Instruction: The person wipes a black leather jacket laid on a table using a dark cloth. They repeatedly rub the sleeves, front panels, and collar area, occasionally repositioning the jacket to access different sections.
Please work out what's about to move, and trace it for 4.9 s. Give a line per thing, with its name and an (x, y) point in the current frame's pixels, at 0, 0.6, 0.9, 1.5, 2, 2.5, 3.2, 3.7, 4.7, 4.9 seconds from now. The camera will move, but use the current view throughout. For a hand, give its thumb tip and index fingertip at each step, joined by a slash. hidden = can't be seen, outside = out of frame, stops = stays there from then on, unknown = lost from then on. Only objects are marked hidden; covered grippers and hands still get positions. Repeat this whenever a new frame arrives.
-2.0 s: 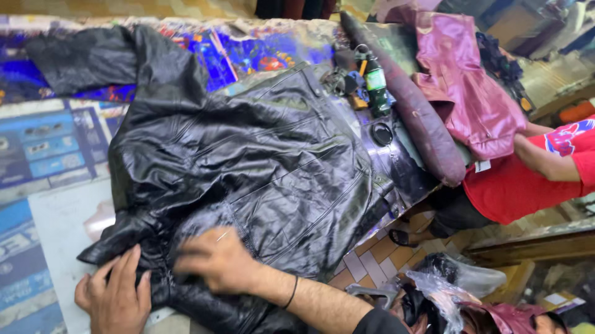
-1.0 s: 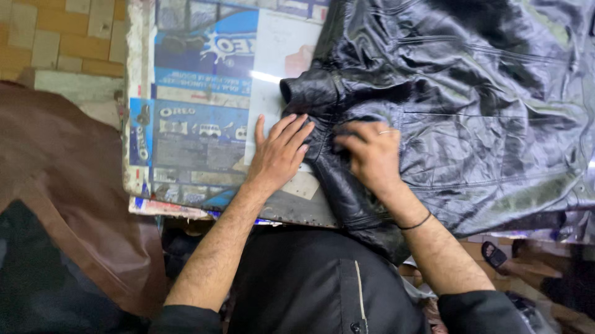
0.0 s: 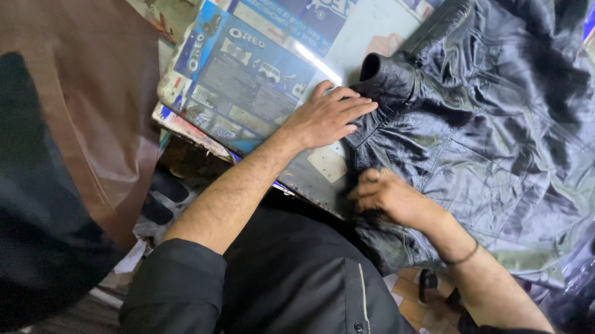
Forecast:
black leather jacket: (497, 153) (497, 160) (511, 157) (501, 152) (508, 154) (508, 150) (505, 160) stops
dark cloth pad: (356, 199) (365, 166) (411, 174) (376, 192) (408, 169) (389, 207) (401, 221) (421, 198) (426, 204) (436, 182)
left hand: (354, 133)/(375, 104) (350, 126)/(370, 99) (348, 176)/(340, 171) (378, 220)/(371, 222) (374, 217)/(364, 213) (368, 219)/(367, 215) (360, 227)/(365, 230) (358, 229)/(359, 234) (362, 227)/(360, 231) (362, 229)/(347, 241)
right hand: (375, 202)/(359, 202) (387, 185)/(368, 177) (431, 184)/(413, 184) (397, 197)/(376, 197) (428, 184)/(409, 180) (391, 222)/(388, 209) (405, 233)/(396, 221) (415, 215)/(409, 199) (415, 220)/(410, 207) (431, 198)/(423, 189)

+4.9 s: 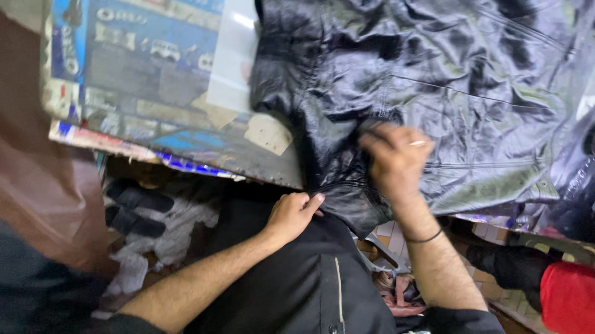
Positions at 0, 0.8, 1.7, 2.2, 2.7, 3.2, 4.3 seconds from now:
black leather jacket: (437, 83) (427, 89) (425, 95) (425, 97) (425, 111) (425, 111) (418, 121)
dark cloth pad: (372, 133) (290, 139) (361, 144) (349, 124) (365, 130) (368, 77) (358, 166)
left hand: (322, 198)/(313, 214) (323, 204)/(313, 222) (281, 103)/(257, 73) (263, 103)/(258, 66) (269, 100)/(234, 64) (259, 101)/(240, 62) (248, 104)/(225, 66)
right hand: (372, 151)/(361, 145) (315, 150)/(293, 146) (354, 160)/(364, 138) (347, 147)/(344, 121) (362, 148)/(366, 129) (369, 94)/(365, 82) (359, 186)/(348, 172)

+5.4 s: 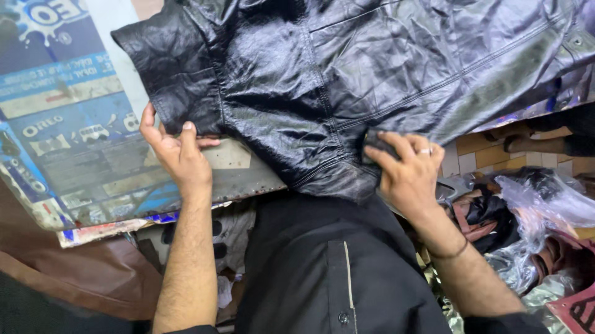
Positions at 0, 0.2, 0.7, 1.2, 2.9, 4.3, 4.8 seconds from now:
black leather jacket: (377, 42) (376, 42) (395, 34) (397, 19) hidden outside outside
dark cloth pad: (378, 147) (384, 120) outside (481, 103) (500, 60) (304, 15) (309, 23)
left hand: (188, 125)/(150, 103) (186, 124)/(147, 102) (193, 117)/(157, 96) (205, 145)/(163, 142) unknown
right hand: (393, 158)/(377, 146) (389, 136)/(373, 125) (574, 88)/outside (490, 115)/(505, 89) (535, 53)/(513, 37) (327, 30)/(305, 31) (318, 55)/(302, 49)

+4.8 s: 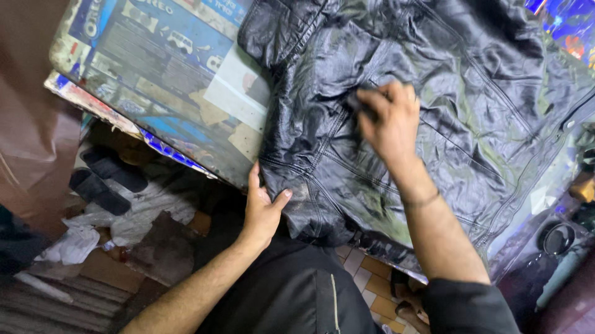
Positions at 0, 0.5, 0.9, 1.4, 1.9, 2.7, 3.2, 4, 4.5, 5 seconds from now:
black leather jacket: (414, 121) (408, 114) (413, 109) (415, 113) (416, 116) (431, 121) (348, 111) (383, 115) (416, 130) (418, 116)
dark cloth pad: (364, 100) (323, 158) (324, 156) (324, 164) (401, 70) outside (421, 183) (470, 208) (351, 189) (353, 195)
left hand: (289, 193)/(263, 160) (288, 194)/(263, 159) (285, 193)/(262, 156) (284, 192)/(263, 156) (285, 196)/(264, 159) (266, 188)/(249, 155) (176, 12)/outside (275, 20)/outside (265, 142)/(251, 92) (269, 125)/(256, 79)
right hand: (353, 123)/(349, 109) (335, 161)/(325, 148) (324, 178)/(317, 163) (335, 169)/(327, 152) (391, 94)/(378, 85) outside (421, 190)/(436, 178) (479, 223)/(487, 213) (336, 202)/(349, 185) (337, 207)/(341, 187)

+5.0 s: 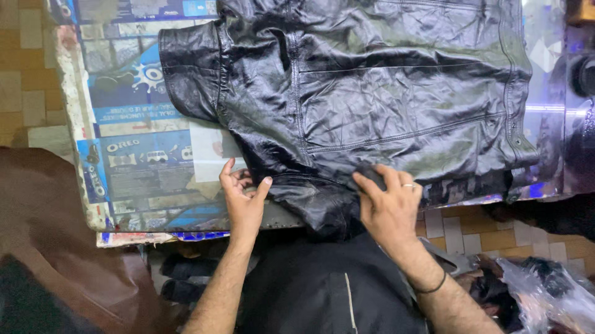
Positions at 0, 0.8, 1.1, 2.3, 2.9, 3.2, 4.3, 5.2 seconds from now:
black leather jacket: (367, 74) (362, 56) (351, 79) (373, 99) (361, 93) (360, 90) (365, 81) (369, 80)
dark cloth pad: (369, 178) (320, 172) (408, 154) (387, 213) (367, 196) (370, 175) (340, 167) (361, 173)
left hand: (269, 180)/(234, 158) (275, 200)/(246, 180) (300, 229)/(288, 216) (354, 238)/(356, 209) (358, 241)/(353, 216) (357, 245)/(355, 217) (353, 244)/(353, 222) (298, 209)/(267, 201)
right hand: (365, 196)/(354, 180) (331, 189)/(312, 175) (407, 166)/(417, 146) (393, 216)/(388, 214) (379, 205)/(366, 197) (374, 185)/(365, 177) (347, 182)/(339, 170) (365, 188)/(360, 170)

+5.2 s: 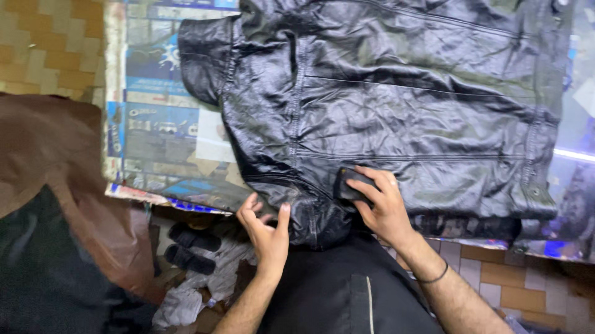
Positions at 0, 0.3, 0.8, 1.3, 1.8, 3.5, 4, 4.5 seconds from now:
black leather jacket: (381, 93) (389, 80) (385, 78) (387, 77) (382, 86) (398, 46) (418, 51) (462, 64)
dark cloth pad: (351, 185) (290, 174) (286, 173) (294, 163) (354, 204) outside stops
left hand: (287, 209)/(258, 194) (287, 202)/(253, 181) (293, 214)/(281, 175) (295, 219)/(290, 182) (298, 224)/(291, 189) unknown
right hand: (357, 201)/(351, 181) (307, 181)/(289, 174) (312, 175)/(298, 167) (308, 174)/(306, 158) (348, 203)/(347, 186) (571, 197)/(587, 180) (576, 185)/(545, 181) outside

